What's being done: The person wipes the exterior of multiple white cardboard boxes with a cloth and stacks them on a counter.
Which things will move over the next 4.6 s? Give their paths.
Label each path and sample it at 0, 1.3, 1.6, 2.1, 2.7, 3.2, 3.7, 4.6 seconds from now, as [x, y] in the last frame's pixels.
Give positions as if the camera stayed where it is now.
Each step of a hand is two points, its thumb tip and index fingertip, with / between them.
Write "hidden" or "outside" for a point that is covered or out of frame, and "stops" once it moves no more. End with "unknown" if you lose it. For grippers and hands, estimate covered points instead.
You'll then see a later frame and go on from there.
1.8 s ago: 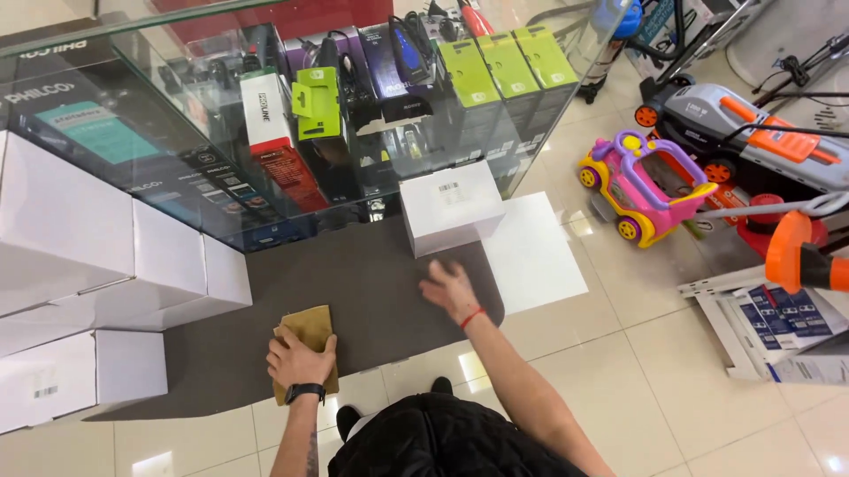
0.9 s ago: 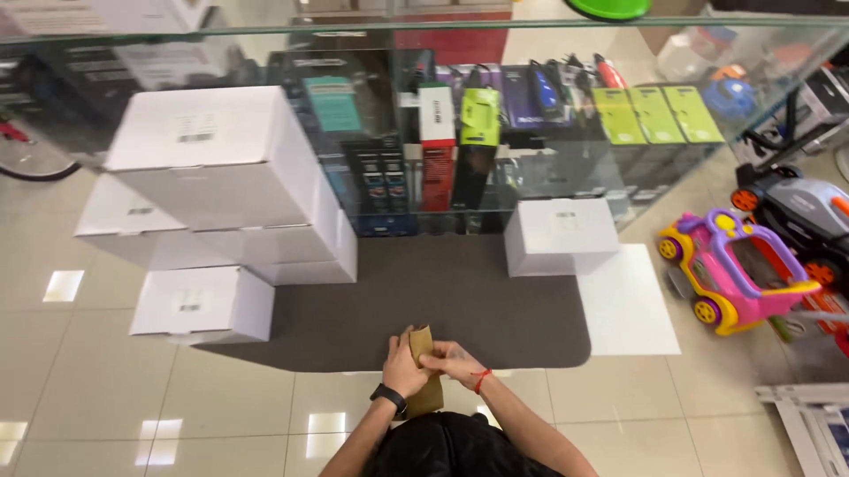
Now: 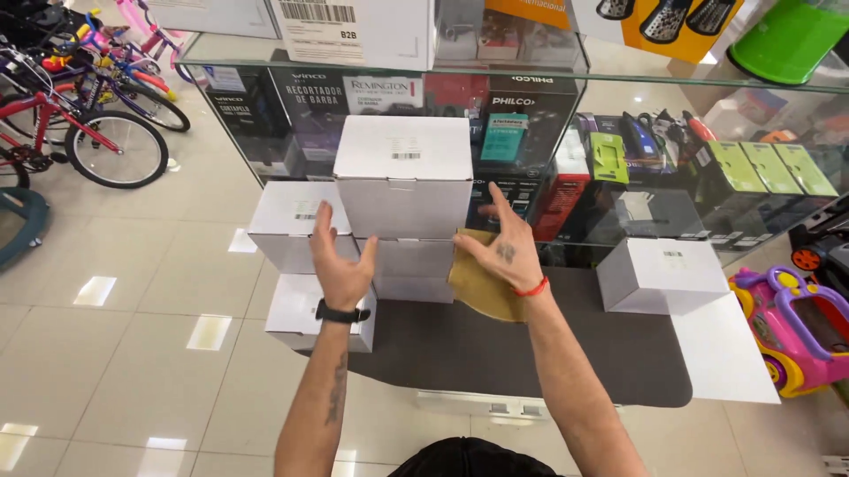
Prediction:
tan cleaning cloth: [486, 278] [586, 391] [570, 403] [577, 398] [631, 310] [516, 332] [542, 305] [523, 348]
white cardboard box: [405, 172] [551, 284] [525, 314] [520, 329] [528, 328] [529, 324] [517, 335] [527, 322]
left hand: [374, 241]/[327, 207] [521, 335]/[492, 290] [509, 358]/[482, 328] [509, 377]/[486, 353] [513, 376]/[478, 297] [543, 382]/[504, 329] [531, 385]/[472, 330] [532, 391]/[474, 332]
right hand: [456, 240]/[491, 185] [587, 340]/[603, 312] [564, 362]/[581, 336] [564, 362]/[574, 335] [632, 327]/[631, 306] [510, 343]/[524, 313] [521, 300]/[543, 267] [503, 349]/[496, 315]

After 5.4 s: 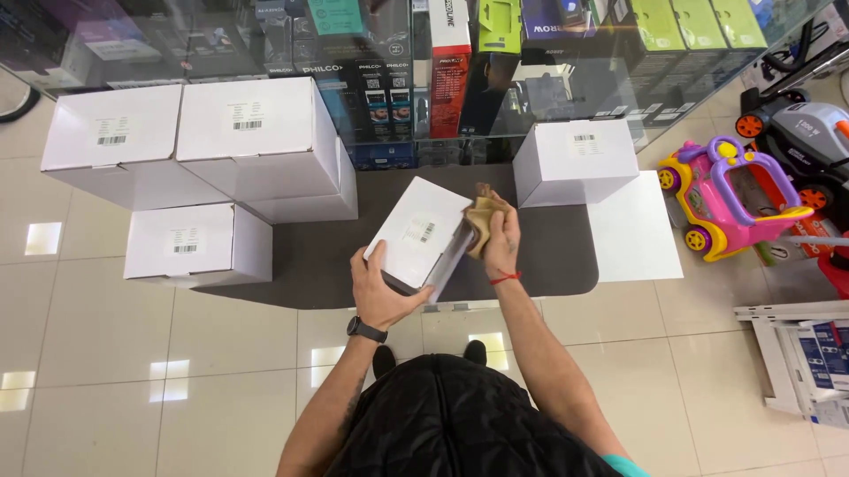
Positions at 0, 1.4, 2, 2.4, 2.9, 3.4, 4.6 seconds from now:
tan cleaning cloth: [482, 221] [397, 248] [436, 275] [397, 270] [439, 235] [452, 295] [480, 247]
white cardboard box: [424, 238] [425, 242] [415, 240] [418, 238] [418, 246] [429, 242] [476, 174]
left hand: [430, 290]/[382, 241] [386, 292]/[376, 274] [378, 283]/[372, 269] [362, 280]/[372, 266] [371, 282]/[375, 278] [389, 273]/[381, 272] [455, 209]/[429, 171]
right hand: [494, 210]/[487, 194] [369, 251]/[371, 212] [412, 289]/[398, 256] [370, 291]/[356, 255] [405, 235]/[419, 194] [461, 265]/[477, 237] [484, 234]/[504, 201]

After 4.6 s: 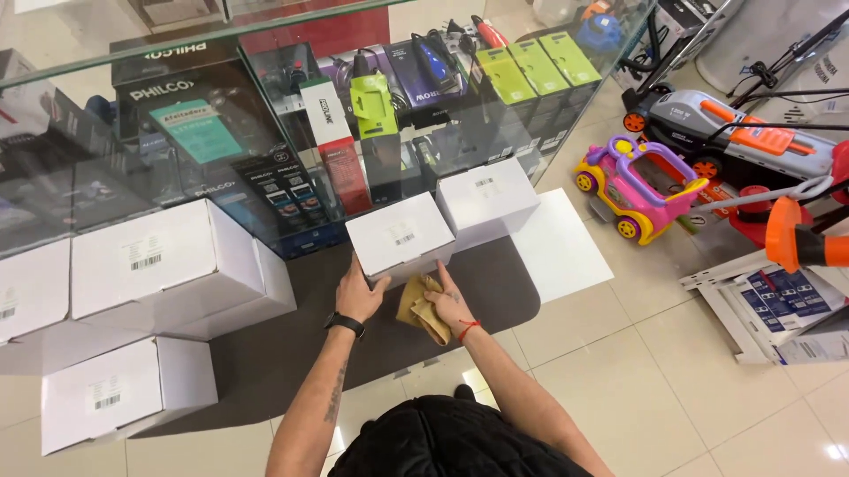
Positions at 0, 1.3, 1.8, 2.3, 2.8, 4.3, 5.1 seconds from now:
tan cleaning cloth: [422, 309] [401, 358] [353, 401] [262, 432] [228, 424] [419, 382] [469, 367]
white cardboard box: [401, 240] [407, 224] stops
white cardboard box: [122, 392] [122, 392] [122, 392] [122, 392] [123, 394] [356, 325] [382, 321]
left hand: [389, 278]/[356, 248] [379, 366]/[364, 340] [278, 425]/[263, 424] outside/[64, 472] [69, 461]/[87, 437] [316, 376]/[312, 360] [366, 369]/[364, 292]
right hand: [422, 296]/[433, 259] [402, 358]/[392, 325] [357, 394]/[334, 377] [262, 423]/[216, 409] [228, 418]/[191, 382] [428, 375]/[413, 325] [475, 366]/[463, 327]

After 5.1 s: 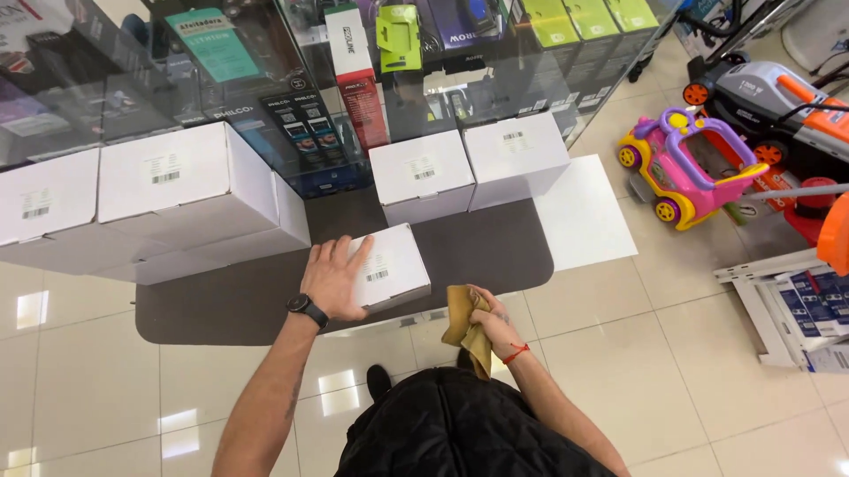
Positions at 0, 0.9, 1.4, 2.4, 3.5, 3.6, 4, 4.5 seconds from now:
tan cleaning cloth: [467, 326] [456, 280] [353, 302] [332, 266] [369, 274] [371, 275] [394, 297] [408, 319]
white cardboard box: [385, 270] [360, 276] [349, 269] [344, 278] [355, 275] [357, 274] [354, 279] [357, 286]
left hand: [364, 314]/[370, 240] [337, 287]/[322, 279] [320, 298]/[316, 280] [321, 324]/[312, 299] [331, 322]/[329, 312] [331, 321]/[330, 312] [345, 330]/[319, 323] [360, 343]/[311, 324]
right hand: [473, 325]/[467, 287] [462, 290]/[468, 257] [336, 337]/[333, 294] [317, 284]/[304, 255] [362, 271]/[378, 237] [364, 267]/[385, 236] [397, 273]/[407, 257] [403, 284]/[406, 281]

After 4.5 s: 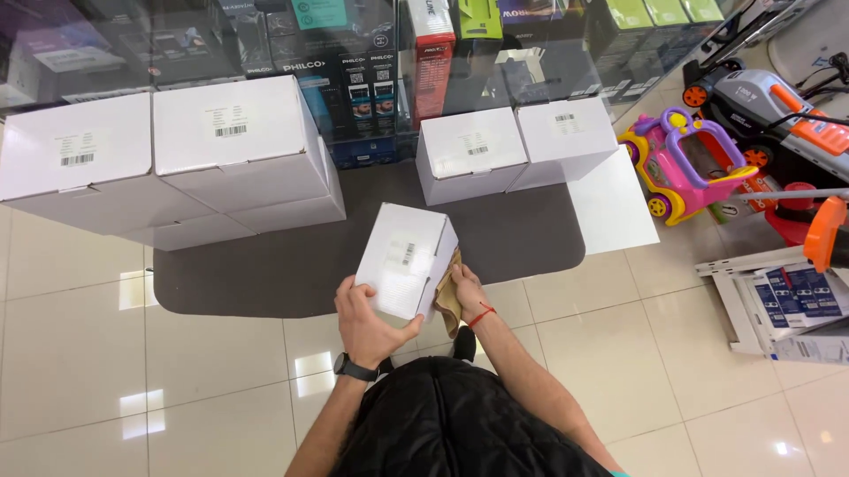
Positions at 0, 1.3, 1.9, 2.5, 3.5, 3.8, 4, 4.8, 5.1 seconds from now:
tan cleaning cloth: [448, 297] [386, 258] [448, 239] [465, 265] [594, 304] [637, 229] [638, 197] [622, 177] [611, 204]
white cardboard box: [407, 261] [422, 244] [403, 253] [407, 256] [551, 226] [615, 136] [618, 109] [601, 93] [604, 91]
left hand: [420, 317]/[370, 297] [386, 303]/[346, 232] [399, 305]/[351, 237] [403, 305]/[346, 237] [523, 281]/[483, 193] [580, 201]/[541, 106] [588, 163]/[554, 73] [579, 144]/[544, 80] [573, 157]/[524, 106]
right hand: [446, 262]/[445, 260] [346, 287]/[342, 249] [411, 250]/[428, 211] [452, 240]/[449, 243] [596, 281]/[596, 282] [630, 215]/[646, 175] [636, 184]/[654, 141] [624, 168]/[640, 130] [612, 189]/[617, 168]

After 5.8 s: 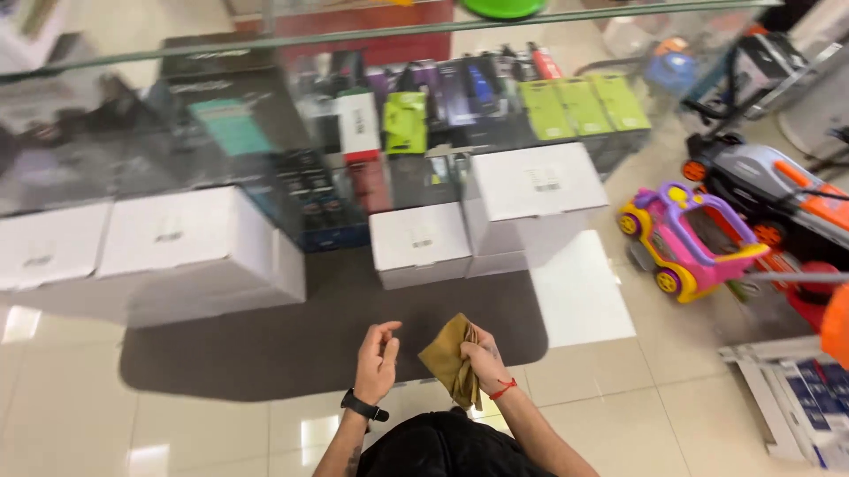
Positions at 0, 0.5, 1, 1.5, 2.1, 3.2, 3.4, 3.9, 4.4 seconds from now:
tan cleaning cloth: [452, 359] [365, 381] [292, 338] [254, 327] [303, 344] [376, 405] [380, 397] [417, 365] [330, 332]
white cardboard box: [179, 246] [179, 246] [179, 246] [197, 251] [227, 274] [319, 340] [321, 340] [315, 346] [306, 346]
left hand: [394, 338]/[400, 326] [279, 363]/[273, 346] [185, 320]/[149, 302] [199, 309]/[166, 298] [222, 341]/[182, 317] [319, 397]/[290, 378] [319, 402]/[288, 379] [290, 407]/[236, 348] [299, 408]/[253, 331]
right hand: [464, 356]/[456, 340] [353, 357]/[369, 366] [275, 316]/[284, 302] [226, 311]/[252, 253] [277, 326]/[291, 274] [357, 386]/[363, 344] [358, 379]/[366, 338] [422, 335]/[434, 311] [314, 343]/[294, 337]

